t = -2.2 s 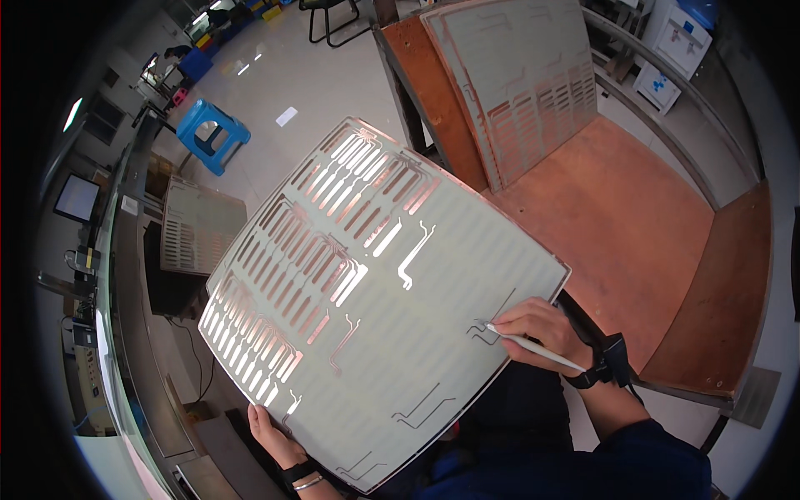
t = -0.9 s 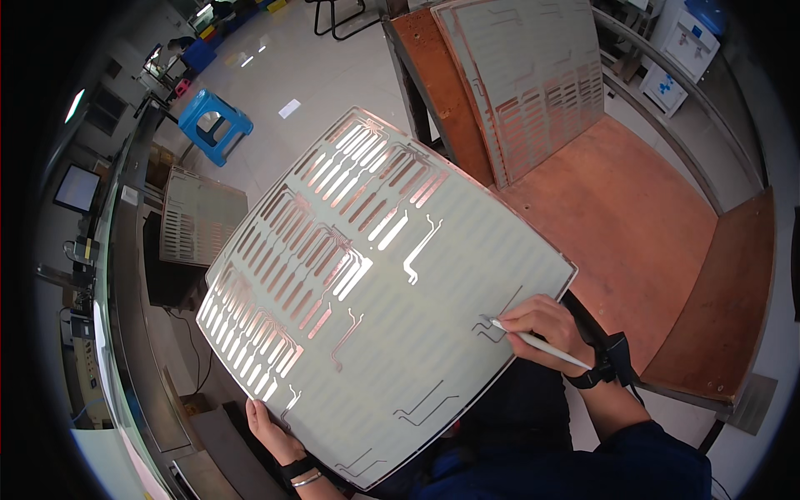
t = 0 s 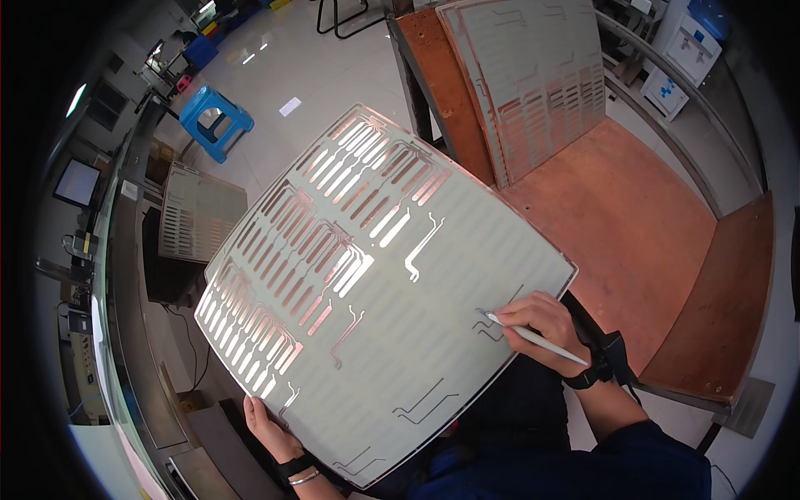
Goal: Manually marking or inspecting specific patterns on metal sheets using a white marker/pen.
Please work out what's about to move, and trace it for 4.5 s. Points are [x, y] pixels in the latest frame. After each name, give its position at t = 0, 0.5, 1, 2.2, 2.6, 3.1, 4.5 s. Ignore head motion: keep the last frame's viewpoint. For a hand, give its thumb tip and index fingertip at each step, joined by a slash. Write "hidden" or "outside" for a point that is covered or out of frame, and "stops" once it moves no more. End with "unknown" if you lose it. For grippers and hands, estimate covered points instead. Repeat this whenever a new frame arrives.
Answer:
white pen-shaped craft knife: [538, 339] [498, 366] [610, 249] [625, 271] [638, 300] [632, 178] hidden
pale green copper-patterned panel: [376, 289] [371, 290] [368, 293] [369, 275] [334, 267] [356, 284] [444, 215]
left hand: [253, 397]/[255, 383] [253, 397]/[256, 383] [258, 394]/[262, 381] [259, 410]/[258, 394] [248, 426]/[248, 409] [236, 421]/[238, 402] [288, 409]/[272, 366]
right hand: [507, 328]/[507, 322] [470, 357]/[456, 342] [586, 223]/[577, 220] [604, 238]/[594, 236] [615, 250]/[609, 262] [549, 157]/[525, 176] [596, 143]/[568, 127]

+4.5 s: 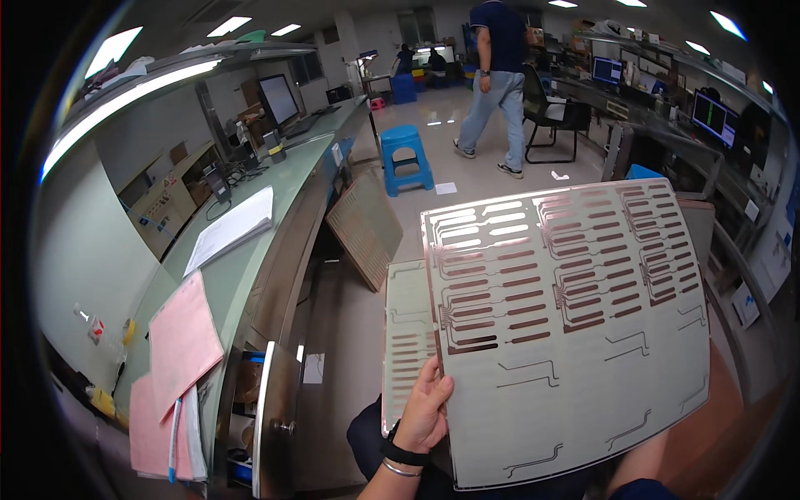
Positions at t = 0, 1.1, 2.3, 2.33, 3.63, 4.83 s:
white pen-shaped craft knife: hidden [691, 428] [652, 317] [638, 326] [667, 368] [634, 412]
pale green copper-patterned panel: [575, 332] [637, 289] [663, 258] stops
pale green copper-patterned panel: [411, 344] [411, 344] [490, 345] [488, 347] [499, 346] [490, 394]
left hand: [451, 377]/[449, 349] [575, 344]/[566, 318] [377, 379]/[371, 377] [375, 380]/[370, 379] [363, 376]/[367, 370] [391, 438]/[389, 435]
right hand: [679, 319]/[667, 306] [694, 394]/[688, 374] [645, 296]/[640, 286] [635, 306]/[632, 296] [657, 353]/[648, 335] [631, 392]/[629, 383]

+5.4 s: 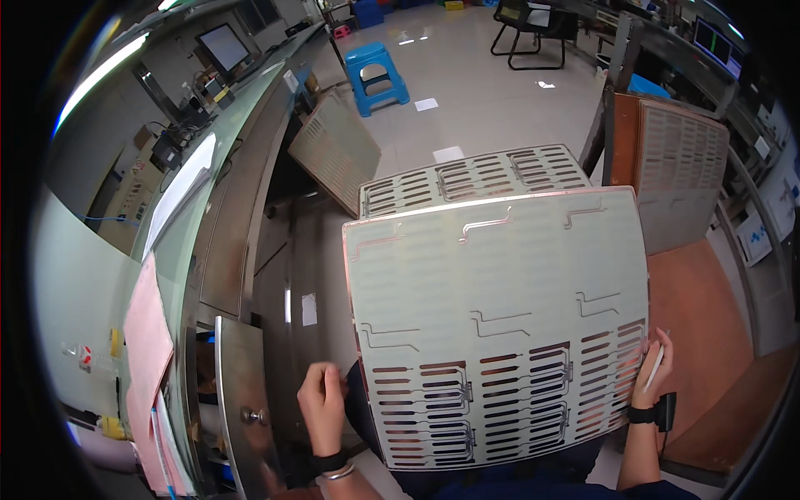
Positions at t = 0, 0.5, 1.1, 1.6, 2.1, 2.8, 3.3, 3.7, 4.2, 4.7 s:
white pen-shaped craft knife: [654, 366] [653, 370] [549, 319] [540, 313] [543, 313] [542, 313] [540, 315] [652, 309] [616, 356] [604, 344]
pale green copper-patterned panel: [502, 327] [504, 325] [500, 309] [498, 306] [498, 306] [497, 306] [497, 310] [516, 299] [529, 303] [531, 293]
left hand: [337, 367]/[340, 375] [453, 238]/[449, 221] [435, 221]/[436, 208] [431, 222]/[433, 211] [432, 222]/[434, 211] [430, 223]/[432, 210] [432, 227]/[432, 214] [427, 224]/[426, 213] [502, 225]/[502, 204] [501, 224]/[502, 202]
right hand: [658, 341]/[656, 330] [658, 347]/[657, 334] [528, 308]/[525, 292] [521, 299]/[518, 283] [521, 299]/[519, 283] [519, 299]/[518, 282] [518, 300]/[517, 282] [633, 290]/[636, 279] [601, 342]/[608, 323] [586, 331]/[595, 313]

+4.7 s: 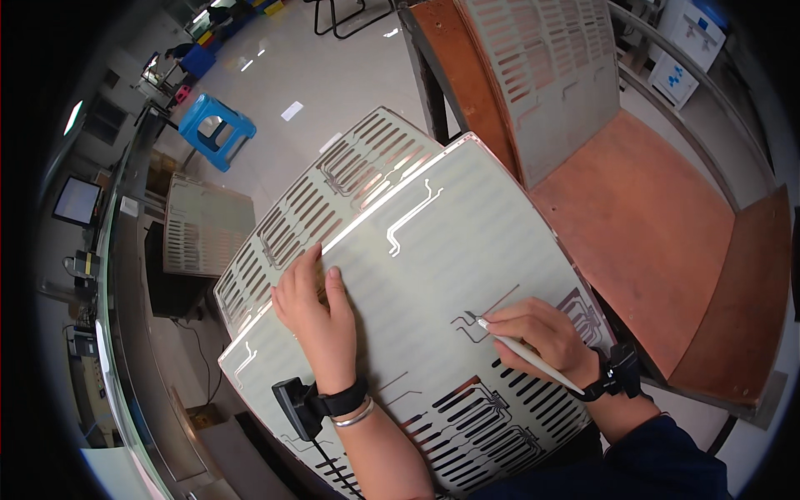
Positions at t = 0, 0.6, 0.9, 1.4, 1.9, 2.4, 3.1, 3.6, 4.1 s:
white pen-shaped craft knife: [528, 354] [529, 348] [491, 341] [492, 341] [496, 340] [494, 338] [480, 322] stops
right hand: [500, 341]/[496, 327] [493, 339]/[490, 324] [464, 331]/[454, 319] [464, 326]/[452, 319] [465, 329]/[455, 321] [465, 325]/[454, 317] [452, 312]/[438, 299] stops

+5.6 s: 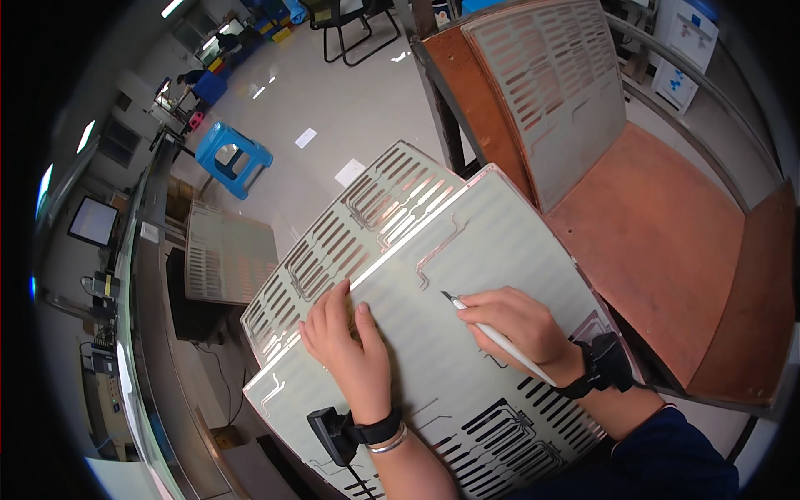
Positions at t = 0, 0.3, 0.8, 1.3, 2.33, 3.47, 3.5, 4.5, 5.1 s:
white pen-shaped craft knife: [500, 340] [505, 328] [582, 291] [633, 261] [663, 245] hidden hidden hidden [666, 279]
pale green copper-patterned panel: [430, 357] [430, 356] [439, 350] [450, 357] [407, 418] [428, 384] [430, 382] [449, 360] [427, 389]
left hand: [359, 308]/[346, 285] [356, 311]/[344, 288] [351, 313]/[340, 289] [329, 327]/[308, 299] [276, 477]/[273, 463] [320, 467]/[311, 441] [320, 465]/[312, 440] [311, 470]/[303, 439] [325, 483]/[316, 463]
right hand: [476, 326]/[469, 313] [480, 312]/[479, 295] [479, 345]/[465, 331] [614, 238]/[606, 229] [628, 209]/[619, 214] [656, 265]/[641, 249] [656, 265]/[641, 249] [618, 214]/[603, 200] [635, 275]/[616, 259]

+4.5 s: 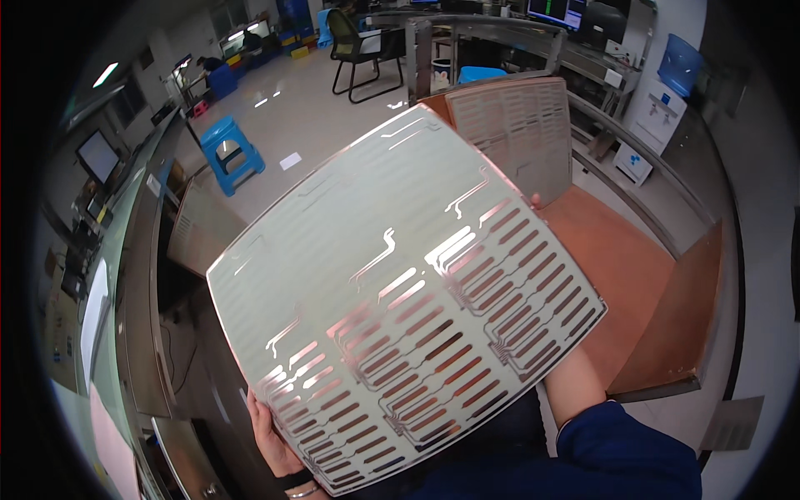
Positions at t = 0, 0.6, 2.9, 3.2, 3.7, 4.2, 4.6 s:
white pen-shaped craft knife: hidden [558, 267] [442, 337] [441, 336] [418, 341] [417, 339] [459, 306]
pale green copper-patterned panel: [394, 297] [373, 329] [379, 349] [380, 348] [373, 348] [374, 344] [379, 339]
left hand: [259, 402]/[258, 377] [265, 432]/[259, 414] [325, 279]/[325, 275] stops
right hand: [518, 221]/[508, 211] [533, 264]/[519, 253] [423, 339]/[411, 327] [420, 336]/[408, 323] [401, 340]/[387, 330] [403, 337]/[389, 325] [432, 308]/[428, 294]

